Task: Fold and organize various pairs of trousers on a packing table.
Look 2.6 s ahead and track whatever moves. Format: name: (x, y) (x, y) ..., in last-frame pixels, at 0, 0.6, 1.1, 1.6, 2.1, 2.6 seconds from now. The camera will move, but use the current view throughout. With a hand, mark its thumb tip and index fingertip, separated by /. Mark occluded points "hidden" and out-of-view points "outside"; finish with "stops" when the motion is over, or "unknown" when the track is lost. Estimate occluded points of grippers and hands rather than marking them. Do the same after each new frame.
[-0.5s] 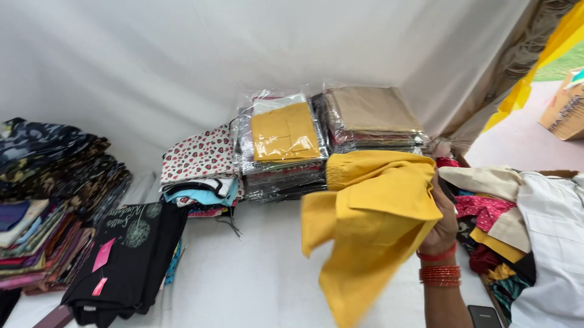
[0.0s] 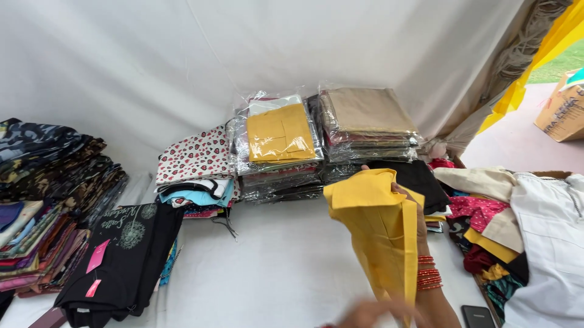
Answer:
yellow trousers: (381, 228) (322, 230) (309, 196) (297, 190) (275, 260) (323, 245)
left hand: outside/(351, 304) (280, 225)/(292, 209) (315, 148)/(312, 118) (247, 148)/(250, 121) (169, 146)/(164, 143) (264, 183)/(247, 166)
right hand: (413, 178)/(384, 166) (382, 190)/(388, 170) (363, 250)/(371, 223) (331, 272)/(334, 252) (392, 276)/(373, 265) (427, 280)/(420, 279)

